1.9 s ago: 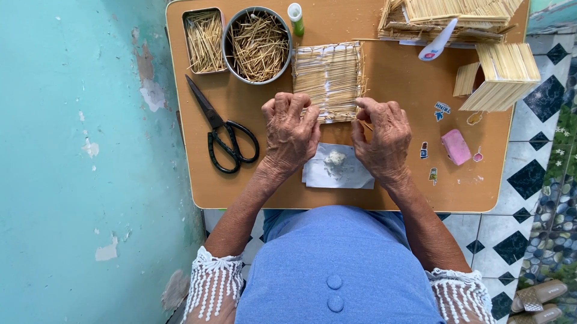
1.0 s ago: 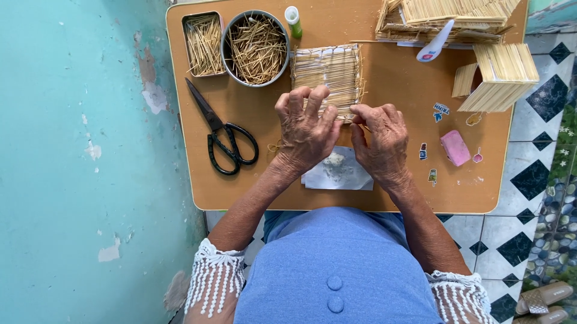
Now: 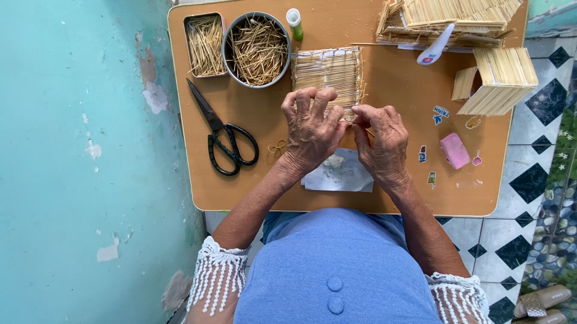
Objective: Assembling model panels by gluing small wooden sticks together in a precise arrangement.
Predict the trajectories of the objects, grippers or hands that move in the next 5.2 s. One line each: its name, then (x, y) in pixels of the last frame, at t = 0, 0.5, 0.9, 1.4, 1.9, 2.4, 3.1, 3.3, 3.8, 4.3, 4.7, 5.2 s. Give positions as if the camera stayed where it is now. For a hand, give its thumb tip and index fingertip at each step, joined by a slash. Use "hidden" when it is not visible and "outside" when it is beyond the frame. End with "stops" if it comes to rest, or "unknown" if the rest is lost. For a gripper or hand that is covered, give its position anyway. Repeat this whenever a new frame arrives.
left hand: (342, 119)/(336, 118) (338, 124)/(342, 116) (335, 118)/(335, 121) (323, 115)/(328, 116) (306, 118)/(312, 118) (319, 124)/(323, 117) (328, 119)/(325, 123) (327, 120)/(325, 125) (324, 119)/(325, 120) (322, 117)/(322, 121) (319, 119)/(323, 118) (325, 133)/(321, 134)
right hand: (356, 121)/(354, 109) (354, 123)/(353, 109) (355, 122)/(354, 111) (356, 122)/(354, 111) (358, 120)/(359, 108) (360, 118)/(365, 106) (361, 117)/(367, 105) (359, 117)/(366, 106) (358, 118)/(364, 106) (357, 119)/(363, 109) (358, 122)/(361, 116) (354, 125)/(358, 108)

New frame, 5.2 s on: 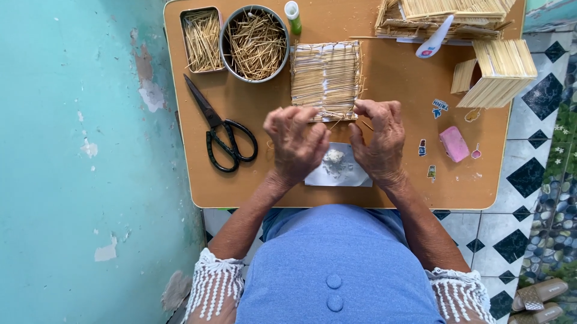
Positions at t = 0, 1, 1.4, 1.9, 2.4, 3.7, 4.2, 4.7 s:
thin wooden stick: (334, 125) (291, 131) (284, 166) hidden hidden (290, 160) stops
thin wooden stick: hidden hidden hidden (292, 128) (292, 125) (289, 127) (304, 134) (301, 134)
thin wooden stick: hidden hidden hidden hidden hidden (333, 116) (335, 117) (366, 127)
left hand: (324, 128)/(320, 129) (309, 153)/(304, 162) (275, 174)/(272, 178) (292, 128)/(285, 133) (283, 124)/(286, 132) (277, 131)/(278, 136) (292, 139)/(290, 141) (289, 138)/(286, 142)
right hand: (353, 119)/(357, 102) (351, 124)/(367, 100) (346, 121)/(367, 96) (350, 123)/(364, 92) (350, 123)/(366, 91) (345, 121)/(354, 122) (345, 120)/(353, 125) (381, 134)/(385, 135)

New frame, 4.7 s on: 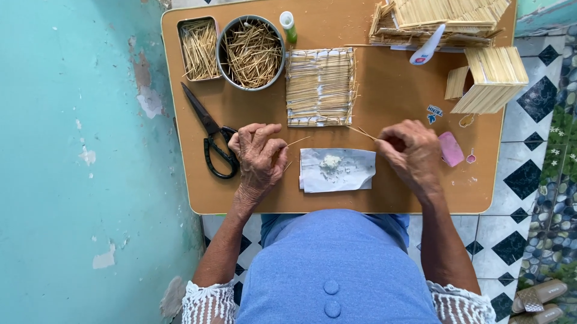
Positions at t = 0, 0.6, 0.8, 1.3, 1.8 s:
thin wooden stick: (362, 133) (325, 160) (312, 157) (321, 153) (330, 149)
left hand: (286, 145)/(283, 149) (303, 149)/(305, 153) (297, 149)/(302, 154) (314, 152)/(312, 153) (313, 162)/(313, 163)
right hand: (377, 140)/(381, 141) (335, 163)/(341, 163) (325, 164)/(334, 166) (317, 165)/(319, 159) (346, 160)/(347, 160)

